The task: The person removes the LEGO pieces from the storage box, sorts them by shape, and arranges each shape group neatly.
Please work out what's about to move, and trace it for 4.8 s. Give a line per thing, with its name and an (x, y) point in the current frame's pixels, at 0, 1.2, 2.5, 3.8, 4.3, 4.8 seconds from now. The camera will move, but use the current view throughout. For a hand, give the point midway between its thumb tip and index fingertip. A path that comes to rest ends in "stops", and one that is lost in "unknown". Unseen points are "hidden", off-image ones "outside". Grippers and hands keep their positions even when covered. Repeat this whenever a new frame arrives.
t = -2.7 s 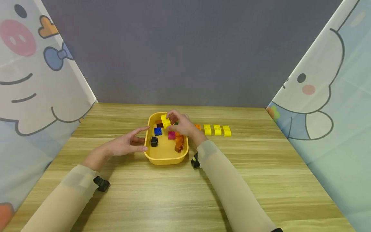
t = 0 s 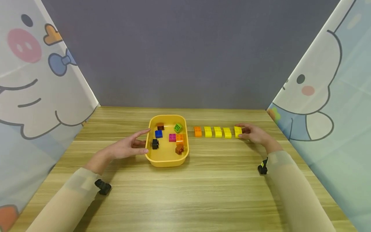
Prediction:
orange rectangular LEGO brick: (180, 139) (180, 139) (180, 139) (165, 146) stops
pink square LEGO brick: (172, 137) (172, 137) (172, 137) (162, 139) (164, 136) (164, 136)
right hand: (239, 131) (239, 131) (175, 136) (162, 146) stops

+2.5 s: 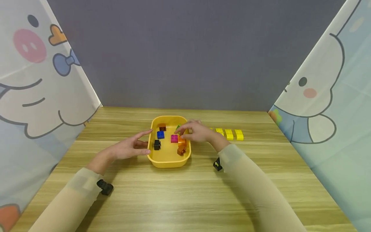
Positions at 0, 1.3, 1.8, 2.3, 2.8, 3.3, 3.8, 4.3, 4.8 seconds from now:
orange rectangular LEGO brick: (182, 141) (167, 146) (168, 148) (167, 148) (168, 144) (168, 139) (174, 127) (201, 125) (229, 123)
pink square LEGO brick: (174, 139) (164, 139) (166, 137) stops
right hand: (177, 136) (164, 147) (163, 148) (164, 150) (165, 146) (165, 140) (172, 128) (199, 126) (230, 123)

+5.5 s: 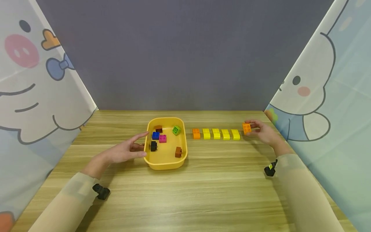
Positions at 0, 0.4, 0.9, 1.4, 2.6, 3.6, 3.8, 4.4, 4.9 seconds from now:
right hand: (248, 129) (249, 133) (247, 135) (247, 134) (252, 123) (168, 132) (161, 134) (159, 134) (160, 140)

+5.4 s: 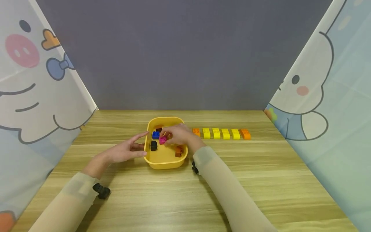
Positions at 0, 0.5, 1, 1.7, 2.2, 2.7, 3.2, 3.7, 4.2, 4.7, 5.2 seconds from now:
pink square LEGO brick: (163, 140) (162, 140) (161, 132) (193, 132) (198, 144) stops
right hand: (160, 143) (159, 142) (159, 134) (193, 134) (198, 146) (198, 146) (198, 145) (197, 145) (190, 137) (157, 141) (153, 146)

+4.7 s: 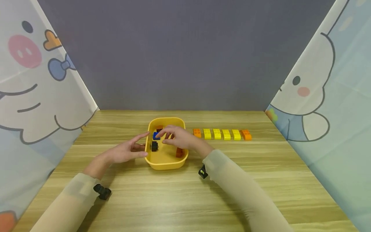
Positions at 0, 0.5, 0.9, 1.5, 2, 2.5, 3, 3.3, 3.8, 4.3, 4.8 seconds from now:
black square LEGO brick: (154, 146) (154, 146) (156, 148) (160, 146) (159, 141) (161, 134) (193, 132) (209, 135) (212, 141) (210, 144) (210, 144)
right hand: (157, 142) (153, 146) (154, 150) (157, 149) (153, 145) (158, 137) (191, 136) (207, 138) (213, 143) (210, 146) (209, 146)

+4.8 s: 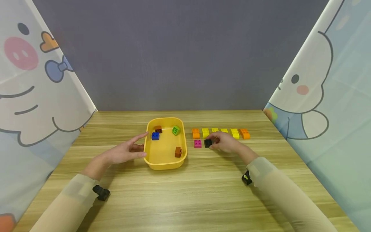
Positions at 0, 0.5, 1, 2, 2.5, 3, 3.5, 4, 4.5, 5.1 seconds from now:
right hand: (208, 145) (208, 145) (209, 145) (203, 136) (169, 133) (153, 131) (154, 138) (155, 143) (156, 145) (157, 145)

